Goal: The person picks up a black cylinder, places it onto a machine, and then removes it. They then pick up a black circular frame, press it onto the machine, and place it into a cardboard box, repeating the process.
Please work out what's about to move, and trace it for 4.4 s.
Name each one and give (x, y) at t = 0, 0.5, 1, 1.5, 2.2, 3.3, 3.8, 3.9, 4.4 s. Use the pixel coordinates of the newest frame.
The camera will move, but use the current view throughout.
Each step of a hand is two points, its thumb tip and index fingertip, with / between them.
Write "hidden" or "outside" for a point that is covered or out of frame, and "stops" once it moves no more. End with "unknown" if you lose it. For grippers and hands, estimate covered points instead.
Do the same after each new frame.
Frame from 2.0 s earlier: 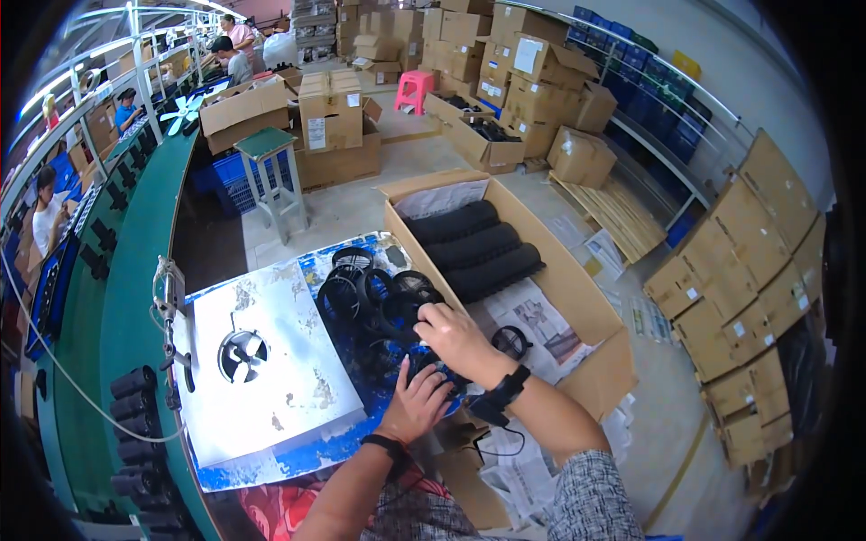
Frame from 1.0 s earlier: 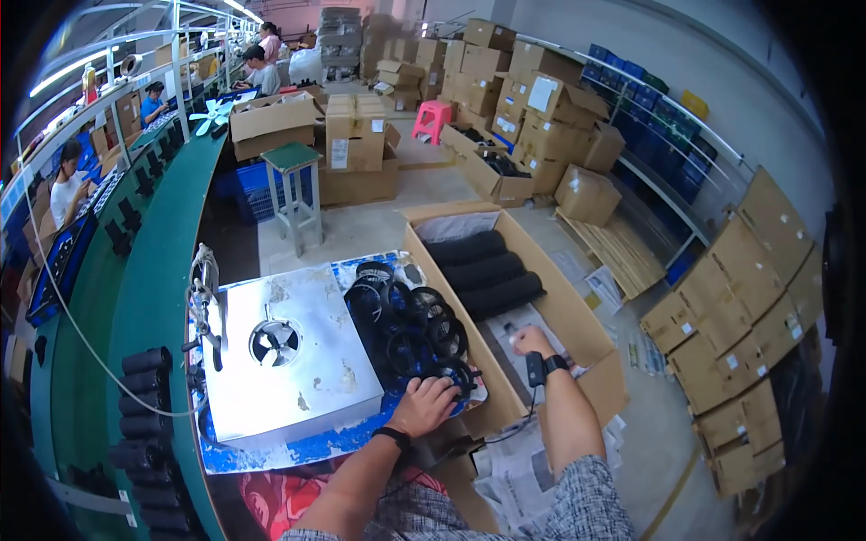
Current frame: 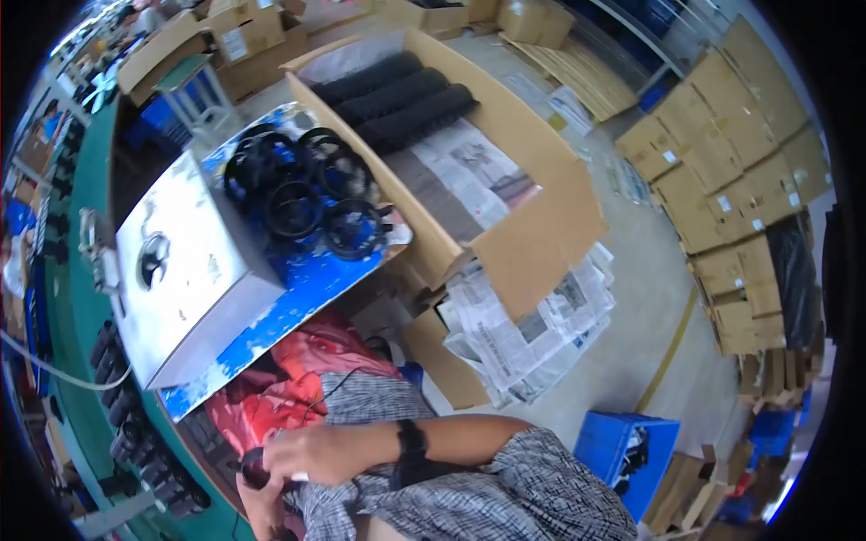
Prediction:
black circular frame: (257, 468) (239, 418) (220, 428) (151, 295) (160, 256) (160, 259) (168, 237) (171, 237) (163, 258)
left hand: (281, 478)/(257, 454) (245, 423)/(227, 389) (218, 429)/(203, 403) (164, 300)/(150, 297) (159, 268)/(151, 265) (170, 276)/(165, 268) (194, 269)/(182, 262) (198, 270)/(186, 265) (166, 389)/(154, 366)
right hand: (299, 472)/(283, 464) (259, 402)/(245, 373) (238, 420)/(227, 389) (174, 291)/(171, 255) (178, 264)/(171, 219) (179, 245)/(175, 215) (194, 230)/(183, 206) (193, 229)/(182, 205) (158, 250)/(151, 233)

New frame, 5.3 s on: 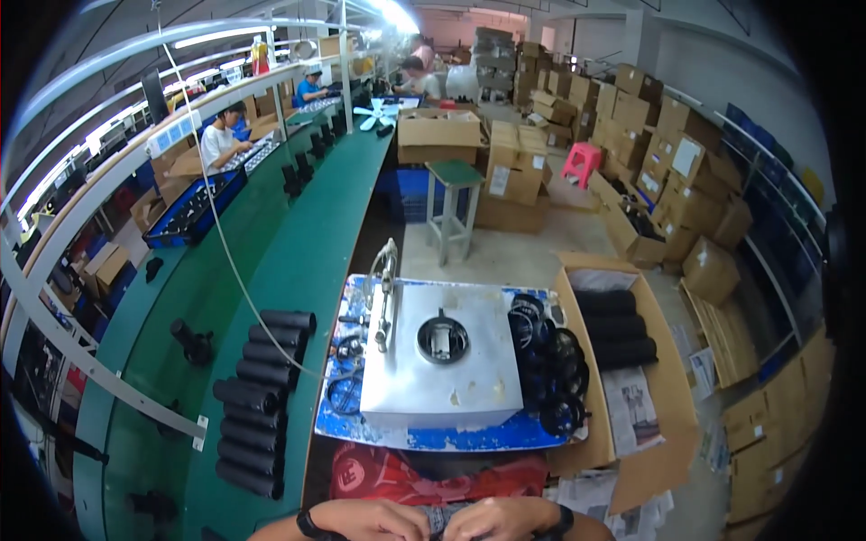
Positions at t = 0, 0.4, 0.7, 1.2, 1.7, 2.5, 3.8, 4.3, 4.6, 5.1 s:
black cylinder: (246, 395) (246, 395) (246, 395) (246, 395) (246, 395) (254, 395) (462, 307) (448, 324) stops
left hand: outside (430, 508)/(438, 508) (439, 520)/(445, 514) (433, 536)/(444, 530) outside/(439, 535) (254, 410)/(260, 384) (405, 378)/(401, 357) (405, 381)/(407, 365) (405, 380)/(408, 368) (352, 324)/(350, 317)
right hand: outside (454, 519)/(453, 512) (456, 527)/(458, 520) (454, 540)/(457, 536) (462, 539)/(456, 534) (475, 497)/(473, 489) (448, 309)/(464, 288) (439, 338)/(456, 307) stops

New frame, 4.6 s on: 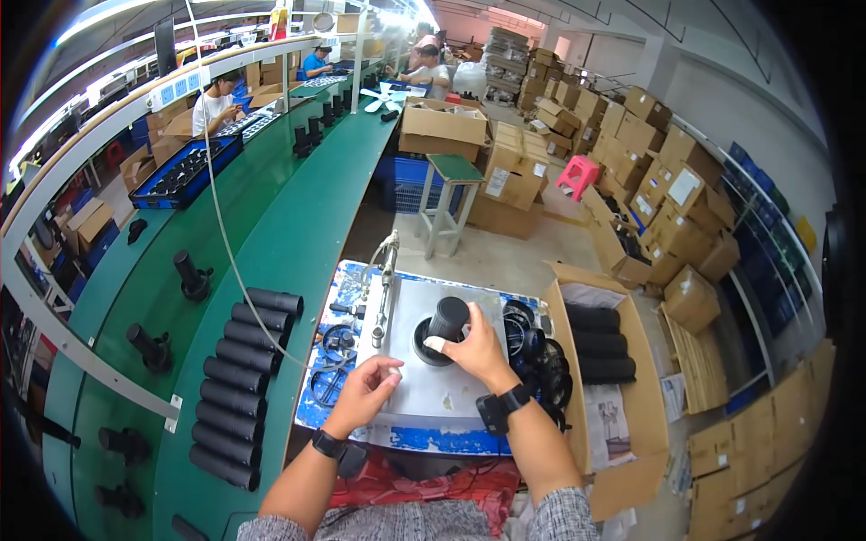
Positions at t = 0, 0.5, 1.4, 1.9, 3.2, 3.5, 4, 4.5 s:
black circular frame: (436, 342) (436, 342) (420, 325) (172, 467) hidden hidden hidden hidden
black cylinder: (445, 326) (445, 325) (478, 334) (144, 473) hidden hidden hidden hidden
black circular frame: hidden hidden hidden hidden (534, 346) (522, 336) (438, 433) (433, 438)
left hand: (399, 380)/(402, 366) (342, 312)/(341, 304) (330, 435)/(319, 407) (161, 471)/(127, 458) (78, 381)/(70, 370) (130, 424)/(123, 415) (381, 405)/(412, 402) (428, 445)/(427, 419)
right hand: (435, 338)/(453, 310) (431, 341)/(452, 312) (448, 346)/(483, 294) (369, 462)/(359, 431) (535, 364)/(541, 359) (524, 350)/(532, 345) (490, 441)/(478, 439) (448, 443)/(452, 415)

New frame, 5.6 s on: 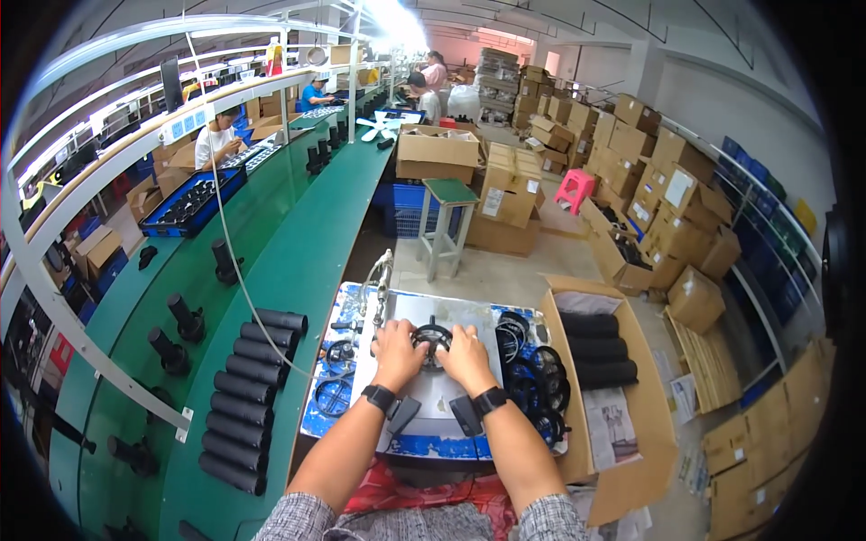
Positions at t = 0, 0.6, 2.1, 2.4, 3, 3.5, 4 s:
black cylinder: (233, 475) (233, 475) (233, 475) (233, 475) (235, 480) (280, 480) (466, 326)
left hand: (426, 344)/(415, 332) (335, 331)/(337, 323) (434, 376)/(433, 364) (436, 372)/(435, 359) (218, 482)/(227, 465) (299, 502)/(297, 454) (400, 389)/(402, 376)
right hand: (444, 351)/(455, 331) (429, 367)/(449, 331) (437, 343)/(440, 328) (446, 341)/(450, 323) (477, 384)/(479, 378) (387, 472)/(381, 436) (455, 335)/(474, 312)

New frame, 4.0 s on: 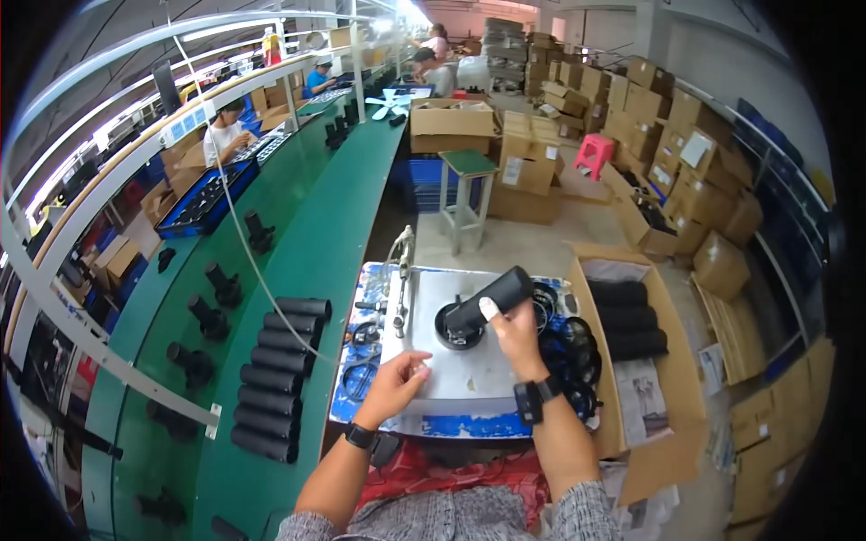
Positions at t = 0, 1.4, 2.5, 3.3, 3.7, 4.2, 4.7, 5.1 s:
black circular frame: (459, 326) (459, 326) (459, 326) (238, 455) (164, 429) hidden hidden hidden
black cylinder: (489, 302) (461, 309) (456, 310) (216, 457) (154, 431) hidden hidden hidden
black circular frame: hidden hidden hidden hidden hidden (540, 305) (547, 312) (522, 355)
left hand: (424, 371)/(426, 357) (358, 309)/(360, 300) (360, 312)/(354, 298) (234, 453)/(212, 448) (161, 425)/(141, 421) (211, 442)/(184, 439) (251, 446)/(227, 429) (456, 399)/(459, 376)
right hand: (478, 312)/(496, 287) (455, 330)/(467, 301) (449, 325)/(466, 306) (391, 454)/(381, 421) (460, 447)/(458, 428) (544, 313)/(548, 308) (558, 298)/(557, 290) (526, 378)/(555, 329)

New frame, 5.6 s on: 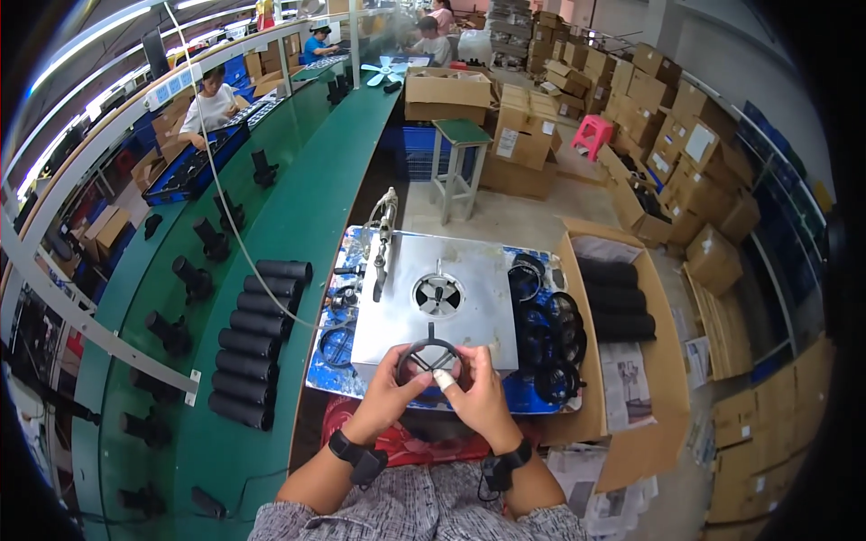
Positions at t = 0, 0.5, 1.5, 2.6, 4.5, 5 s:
black circular frame: (432, 369) (438, 325) (438, 291) stops
black cylinder: (241, 411) (241, 411) (241, 411) (241, 411) (369, 393) (468, 264)
left hand: (431, 379)/(424, 346) (427, 329)/(413, 314) (341, 277)/(338, 264) (438, 318)/(440, 301) (366, 417)/(363, 351) (409, 340)/(414, 324)
right hand: (442, 373)/(459, 350) (441, 332)/(461, 310) (440, 317)/(455, 269) (445, 281)/(450, 265) (367, 404)/(366, 359) (452, 276)/(468, 259)

